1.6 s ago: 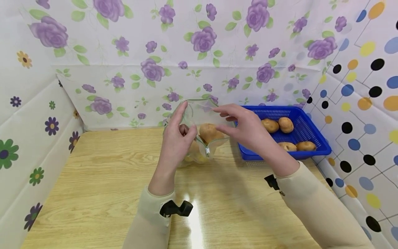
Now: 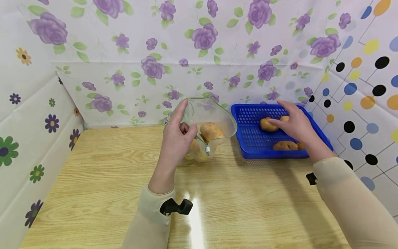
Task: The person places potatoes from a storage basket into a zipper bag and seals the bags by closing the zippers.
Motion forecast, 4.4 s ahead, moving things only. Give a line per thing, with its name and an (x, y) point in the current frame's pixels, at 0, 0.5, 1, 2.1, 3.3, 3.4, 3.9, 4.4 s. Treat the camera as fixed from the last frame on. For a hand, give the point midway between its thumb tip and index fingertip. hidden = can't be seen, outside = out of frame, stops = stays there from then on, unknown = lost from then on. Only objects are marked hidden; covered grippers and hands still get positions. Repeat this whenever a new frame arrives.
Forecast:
smooth brown potato: (269, 124) (269, 124) (269, 124) (266, 125) (261, 123) (261, 121) (258, 118) (257, 117)
right hand: (269, 109) (268, 116) (266, 120) (261, 125) (257, 123) (256, 121) (254, 118) (253, 117)

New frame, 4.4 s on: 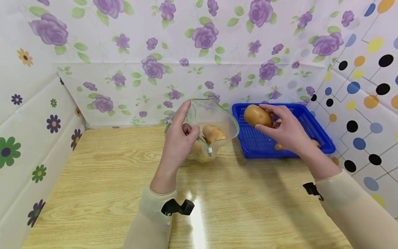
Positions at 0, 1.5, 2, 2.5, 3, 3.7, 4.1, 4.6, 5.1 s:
smooth brown potato: (258, 116) (220, 123) (208, 135) stops
right hand: (254, 117) (217, 123) (211, 124) (223, 118) (242, 111) (262, 110) (268, 112) (273, 114) (278, 118)

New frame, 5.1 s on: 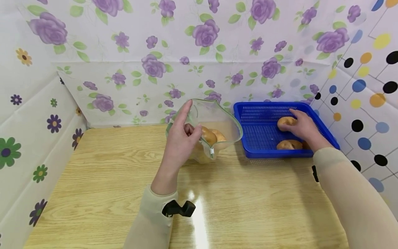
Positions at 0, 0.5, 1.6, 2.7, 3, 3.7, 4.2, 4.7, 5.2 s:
speckled light potato: (287, 124) (287, 123) (285, 123) (279, 126) (279, 126) (278, 118) (270, 114) (259, 115) (248, 116)
right hand: (280, 117) (283, 120) (282, 121) (278, 124) (277, 125) (273, 117) (266, 111) (257, 111) (248, 111)

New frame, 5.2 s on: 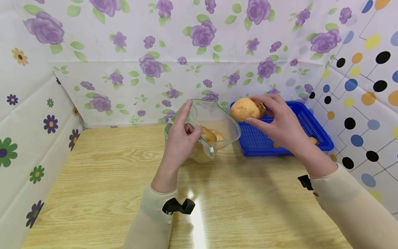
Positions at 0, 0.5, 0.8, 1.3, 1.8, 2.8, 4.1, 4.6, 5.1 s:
clear zipper bag with green trim: (205, 132) (205, 132) (204, 133) (204, 134) (203, 134) (193, 116) (200, 124) (205, 124) (204, 124)
golden oval potato: (217, 136) (217, 136) (217, 136) (217, 136) (217, 136) (203, 127) hidden hidden hidden
smooth brown potato: (208, 136) (208, 136) (208, 136) (208, 136) (208, 136) (179, 113) (189, 119) hidden hidden
speckled light potato: (247, 110) (231, 116) (225, 116) (216, 117) (209, 117) (199, 123) (202, 125) (205, 127) (205, 127)
left hand: (195, 113) (195, 113) (196, 113) (196, 113) (195, 113) (169, 94) (184, 103) (191, 107) (190, 107)
right hand: (245, 110) (231, 116) (223, 116) (211, 117) (208, 117) (214, 93) (219, 103) (242, 108) (260, 112)

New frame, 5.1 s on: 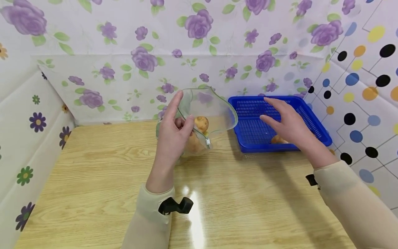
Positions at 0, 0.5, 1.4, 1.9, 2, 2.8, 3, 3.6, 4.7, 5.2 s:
large long potato with dark eyes: (281, 140) (281, 140) (281, 140) (282, 140) (282, 140) (283, 139) (282, 133) (273, 115) (249, 106) (227, 109)
right hand: (259, 108) (270, 113) (276, 129) (277, 135) (277, 136) (276, 136) (275, 130) (267, 113) (247, 107) (226, 110)

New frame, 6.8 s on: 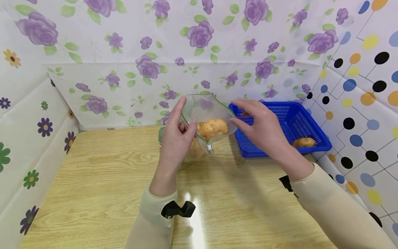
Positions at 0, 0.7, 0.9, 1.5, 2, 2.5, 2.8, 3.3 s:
slim brown potato: (303, 143) (303, 143) (303, 143) (303, 143) (303, 143) (303, 143) (296, 144) (293, 143)
right hand: (229, 112) (256, 115) (263, 116) (282, 123) (290, 130) (289, 135) (289, 137) (288, 140)

